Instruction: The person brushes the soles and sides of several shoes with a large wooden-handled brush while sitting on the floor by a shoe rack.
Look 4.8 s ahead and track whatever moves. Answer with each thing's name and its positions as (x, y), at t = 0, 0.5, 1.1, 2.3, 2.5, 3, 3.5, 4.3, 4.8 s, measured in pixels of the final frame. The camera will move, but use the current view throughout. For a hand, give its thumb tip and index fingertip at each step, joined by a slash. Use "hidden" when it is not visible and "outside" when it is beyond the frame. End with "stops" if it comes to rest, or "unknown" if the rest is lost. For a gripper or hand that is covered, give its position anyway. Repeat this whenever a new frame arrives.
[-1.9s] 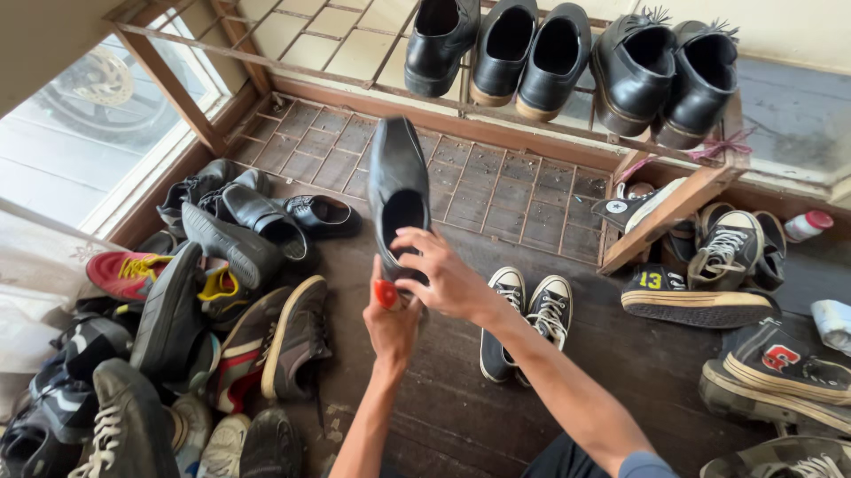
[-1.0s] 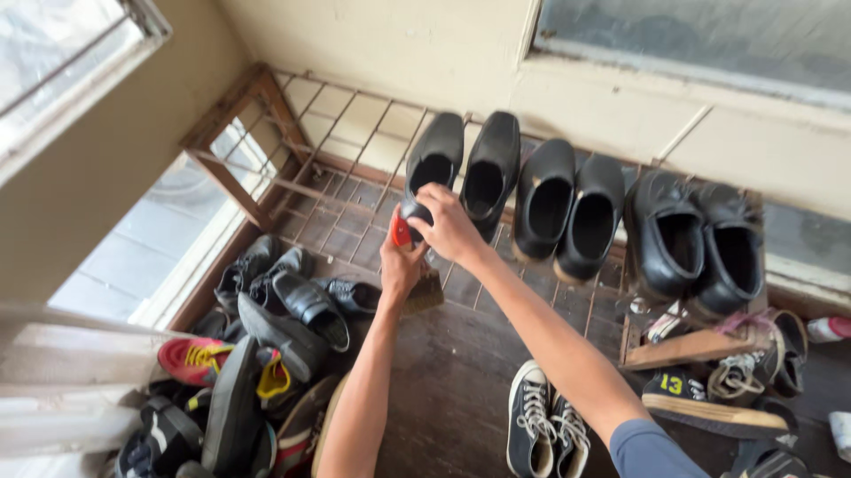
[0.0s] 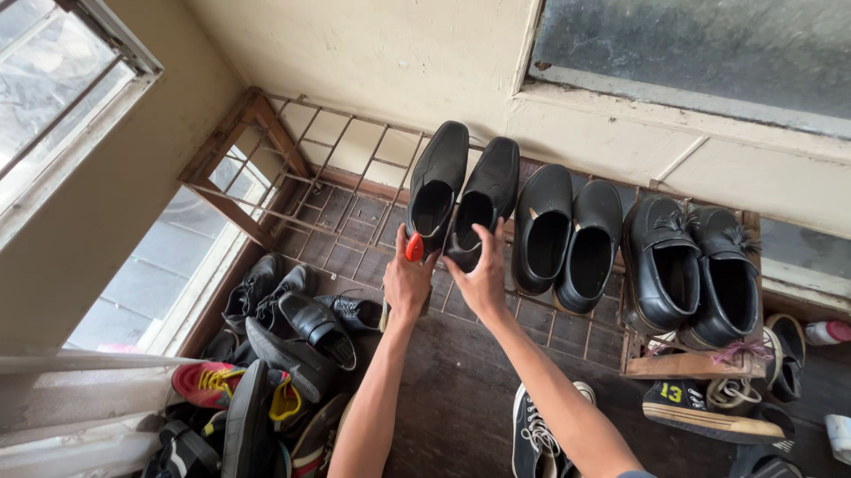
wooden brush with red-tipped handle: (411, 275) (403, 273) (388, 310) outside outside outside outside outside outside
black square-toed loafer: (436, 186) (430, 189) (417, 355) stops
black square-toed loafer: (483, 200) (482, 200) (480, 331) stops
left hand: (440, 254)/(398, 225) (434, 250)/(395, 228) (396, 279)/(365, 261) outside outside outside outside outside outside
right hand: (444, 259)/(478, 224) (442, 260)/(473, 236) (453, 288)/(488, 250) (378, 385)/(375, 365) (369, 384)/(364, 370) (336, 425)/(326, 419) (412, 378)/(409, 372) (419, 403)/(416, 392) (396, 385)/(395, 373)

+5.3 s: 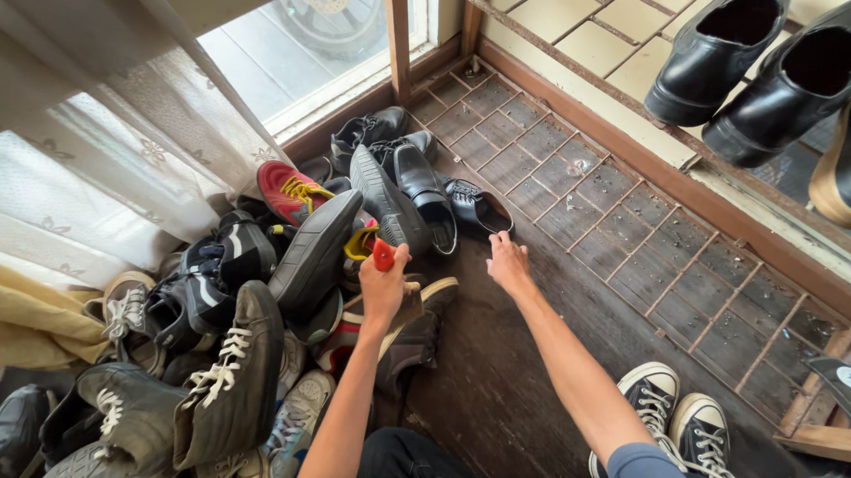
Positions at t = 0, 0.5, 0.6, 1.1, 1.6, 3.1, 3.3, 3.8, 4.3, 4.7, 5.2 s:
wooden brush with red-tipped handle: (394, 281) (398, 282) (394, 285) (359, 313) (332, 336) (276, 366) (318, 374) (537, 410) (636, 410) (603, 335) (563, 284)
black slip-on shoe with strap: (387, 199) (387, 199) (387, 199) (390, 204) (412, 195) hidden hidden (415, 247) stops
black lace-up shoe: (315, 250) (315, 250) (315, 250) (315, 250) (315, 250) (347, 203) (423, 226) (740, 377) (796, 409) (734, 329) (674, 271)
left hand: (404, 246)/(407, 260) (410, 250)/(411, 262) (406, 251)/(408, 264) (369, 278)/(372, 291) (335, 297)/(341, 309) (272, 318)/(281, 327) (319, 324)/(325, 332) (580, 367)/(564, 371) (767, 436)/(699, 371) (676, 333)/(657, 329) (623, 284)/(608, 282)
right hand: (485, 257)/(492, 233) (439, 266)/(444, 236) (430, 259)/(442, 230) (407, 240)/(432, 225) (408, 264)/(414, 253) (371, 294)/(372, 298) (432, 319)/(437, 321) (653, 432)/(671, 434) (712, 473)/(727, 462) (681, 394)/(683, 382) (624, 329)/(628, 328)

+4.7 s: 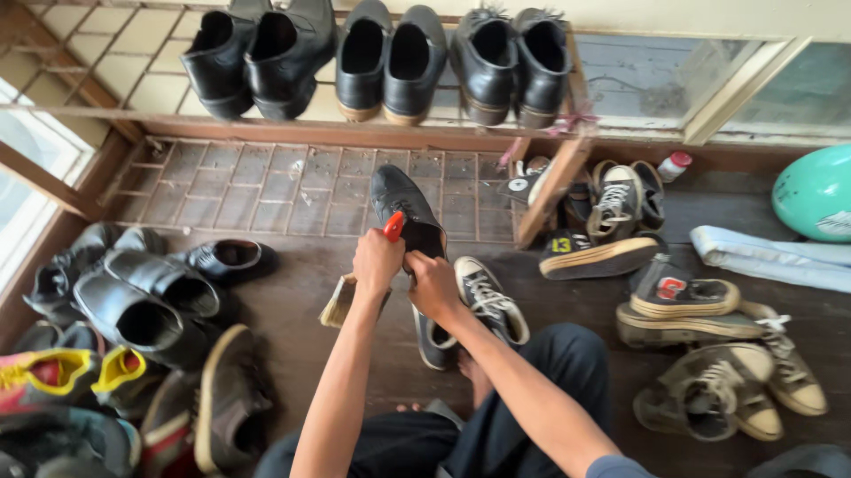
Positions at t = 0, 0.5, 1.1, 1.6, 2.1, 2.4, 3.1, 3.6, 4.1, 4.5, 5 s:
wooden brush with red-tipped handle: (359, 276) (313, 264) (350, 306) (366, 285) (376, 239) (418, 292) (451, 286) (379, 230) (371, 271) (337, 249) (356, 251)
black lace-up shoe: (406, 212) (357, 201) (392, 248) (435, 258) (427, 257) (431, 251) (456, 246) (426, 269) (410, 260) (402, 270) (414, 266)
left hand: (393, 239)/(388, 245) (349, 232)/(344, 238) (374, 266)/(372, 269) (374, 256)/(357, 275) (384, 253)/(371, 237) (413, 289)/(415, 283) (447, 283)/(443, 274) (386, 240)/(376, 226) (361, 266)/(365, 265) (346, 263)/(336, 248) (348, 248)/(353, 254)
right hand: (416, 274)/(407, 266) (362, 262)/(359, 260) (380, 313)/(429, 265) (450, 290)/(453, 280) (448, 296)/(449, 279) (451, 294)/(450, 284) (477, 292)/(467, 283) (445, 301)/(434, 291) (440, 296)/(436, 282) (428, 306)/(427, 286) (443, 300)/(435, 289)

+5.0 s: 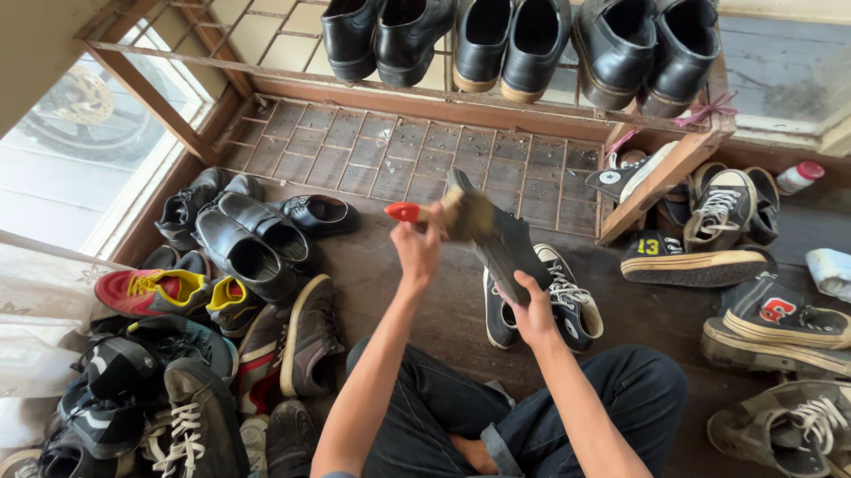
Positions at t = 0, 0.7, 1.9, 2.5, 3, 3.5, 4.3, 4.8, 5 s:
wooden brush with red-tipped handle: (448, 214) (469, 264) (385, 216) (406, 244) (424, 235) (375, 207) (384, 207) (422, 249) (379, 209)
black lace-up shoe: (499, 239) (490, 232) (448, 243) (448, 233) (457, 237) (451, 244) (458, 240) (467, 236) (456, 244)
left hand: (442, 210)/(444, 216) (453, 255)/(458, 256) (382, 229)/(377, 221) (391, 239)/(395, 235) (423, 246)/(424, 239) (373, 215)/(369, 209) (381, 209)/(379, 204) (405, 240)/(410, 247) (377, 217)/(372, 208)
right hand: (519, 279)/(511, 268) (541, 271)/(513, 268) (493, 270)/(456, 267) (494, 265)/(469, 263) (476, 279)/(478, 263) (473, 286)/(476, 270) (475, 281)/(479, 267) (488, 270)/(483, 267) (485, 278)/(476, 270)

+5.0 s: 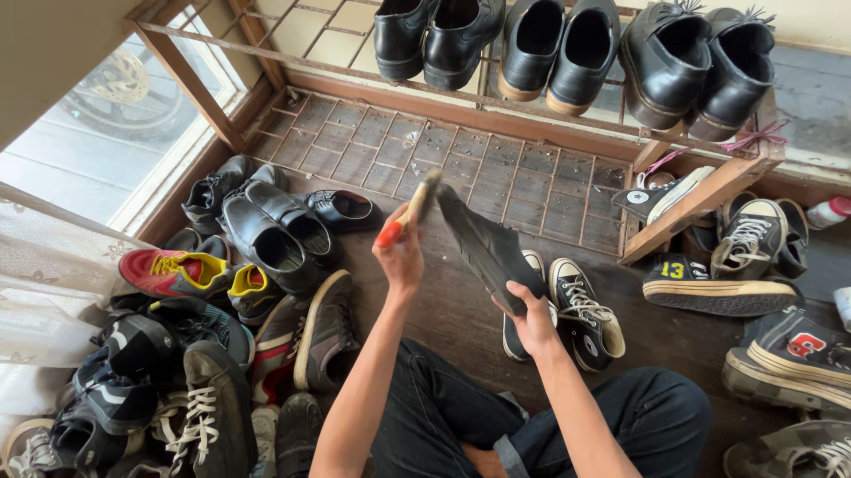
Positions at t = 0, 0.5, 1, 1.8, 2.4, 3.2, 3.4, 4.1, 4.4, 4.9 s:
wooden brush with red-tipped handle: (415, 207) (475, 270) (453, 225) (436, 224) (434, 241) (447, 258) (411, 224) (456, 251) (414, 228) (456, 265)
left hand: (413, 215)/(408, 206) (469, 265)/(470, 264) (453, 242)/(444, 228) (437, 242)/(428, 228) (428, 242)/(423, 234) (440, 250)/(443, 250) (409, 223)/(408, 223) (447, 256)/(447, 248) (405, 232)/(404, 227) (460, 263)/(455, 238)
right hand: (514, 284)/(504, 276) (521, 272)/(511, 270) (517, 273)/(496, 268) (522, 265)/(485, 264) (523, 267)/(491, 268) (511, 277)/(507, 277) (506, 290)/(509, 280) (510, 280)/(510, 274) (511, 283)/(514, 274) (524, 262)/(513, 261)

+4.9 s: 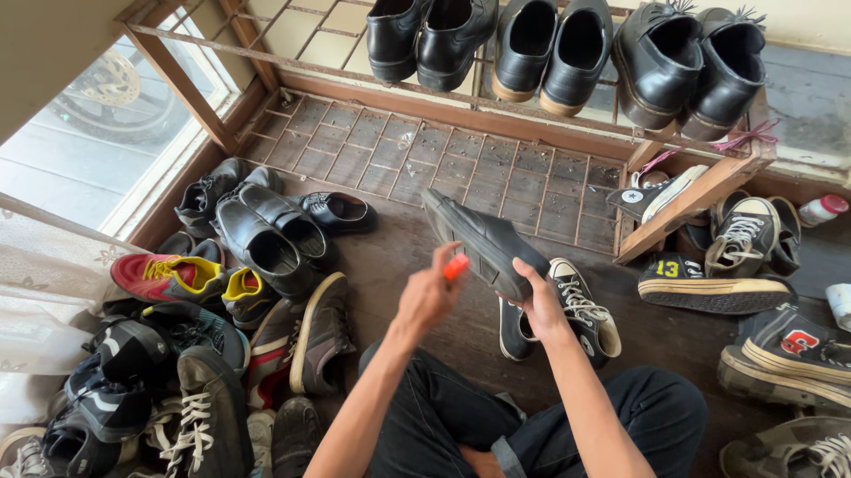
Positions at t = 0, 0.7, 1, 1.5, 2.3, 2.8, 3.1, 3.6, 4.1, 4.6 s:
wooden brush with red-tipped handle: (451, 270) (435, 291) (437, 275) (434, 237) (481, 264) (448, 291) (460, 255) (434, 284) (447, 256) (425, 276)
black lace-up shoe: (484, 246) (476, 265) (486, 270) (490, 262) (494, 247) (507, 242) (496, 256) (511, 242) (491, 263) (495, 248)
left hand: (455, 267)/(449, 242) (470, 289)/(460, 244) (469, 269)/(456, 234) (431, 250)/(423, 235) (478, 295)/(474, 274) (448, 304)/(445, 298) (449, 268)/(451, 257) (424, 278)/(431, 285) (404, 252)/(420, 251) (404, 266)/(415, 269)
right hand: (519, 264)/(508, 264) (488, 273)/(490, 265) (491, 257)/(486, 247) (504, 241)/(497, 236) (515, 233)/(510, 230) (535, 228)/(530, 224) (518, 237)/(512, 233) (544, 235)/(539, 228) (520, 244)/(513, 239) (515, 242)/(509, 242)

